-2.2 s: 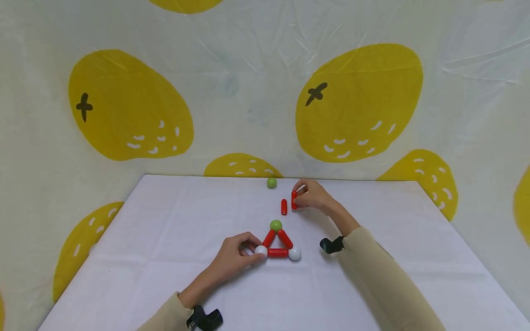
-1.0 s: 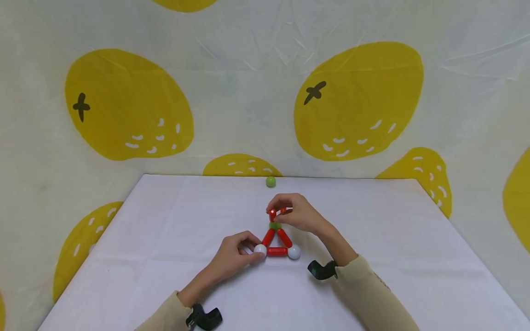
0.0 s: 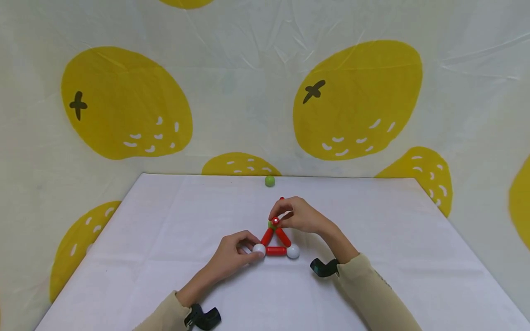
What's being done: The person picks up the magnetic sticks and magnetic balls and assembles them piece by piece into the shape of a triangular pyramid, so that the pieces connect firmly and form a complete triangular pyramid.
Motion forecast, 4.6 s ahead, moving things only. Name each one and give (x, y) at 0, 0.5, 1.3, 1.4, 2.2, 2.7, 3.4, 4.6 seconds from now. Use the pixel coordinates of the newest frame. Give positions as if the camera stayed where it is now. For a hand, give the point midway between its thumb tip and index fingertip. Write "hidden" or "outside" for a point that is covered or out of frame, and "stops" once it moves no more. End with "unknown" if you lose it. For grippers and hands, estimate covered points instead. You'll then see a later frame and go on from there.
right hand: (278, 224) (278, 223) (281, 216) (282, 213) (288, 205) stops

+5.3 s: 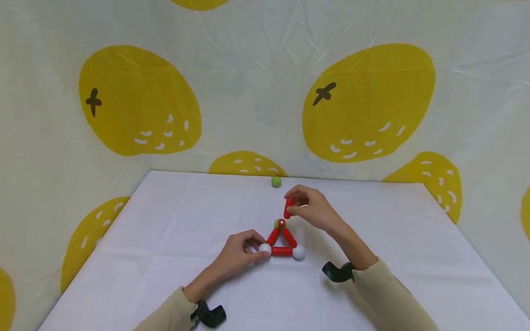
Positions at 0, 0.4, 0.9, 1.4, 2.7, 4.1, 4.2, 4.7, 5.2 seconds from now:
red magnetic stick: (288, 208) (287, 213) (279, 230) (276, 235) (271, 243) (271, 241) stops
right hand: (293, 203) (291, 210) (285, 228) (283, 234) (277, 240) (280, 239) (280, 238) (281, 232) (289, 202)

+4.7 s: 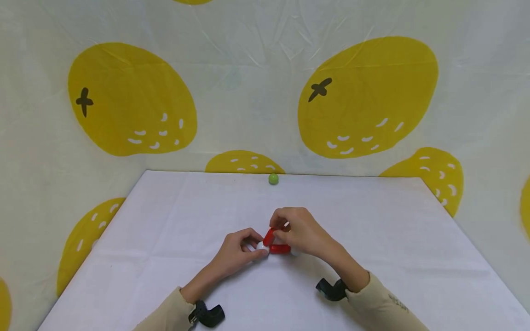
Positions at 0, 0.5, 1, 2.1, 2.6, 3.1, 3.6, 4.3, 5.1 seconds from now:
right hand: (279, 231) (286, 200) (286, 181) (284, 184) (285, 186) (285, 186) (284, 186) (278, 182) (281, 188)

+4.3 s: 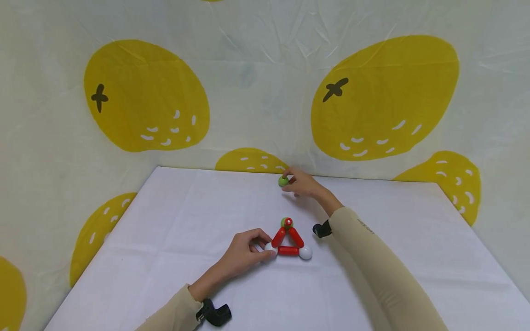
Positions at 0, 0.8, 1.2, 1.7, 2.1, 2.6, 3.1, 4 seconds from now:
green magnetic ball: (283, 181) (288, 189) (289, 189) (286, 196) (284, 202) (283, 205) (283, 209) (281, 212)
right hand: (288, 183) (291, 189) (292, 191) (289, 199) (288, 205) (287, 208) (286, 211) (284, 213)

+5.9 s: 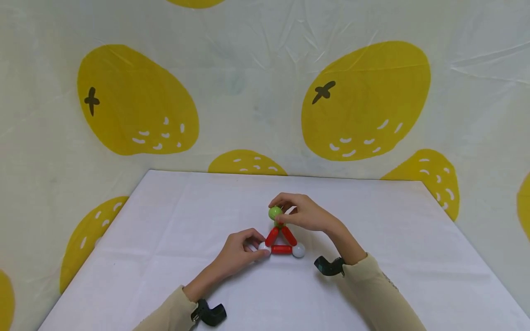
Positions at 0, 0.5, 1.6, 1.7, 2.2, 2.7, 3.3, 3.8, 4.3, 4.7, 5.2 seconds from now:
green magnetic ball: (275, 213) (274, 217) (277, 216) (278, 218) (282, 220) (280, 222) (279, 223) stops
right hand: (277, 215) (276, 218) (279, 219) (280, 220) (286, 224) (283, 225) stops

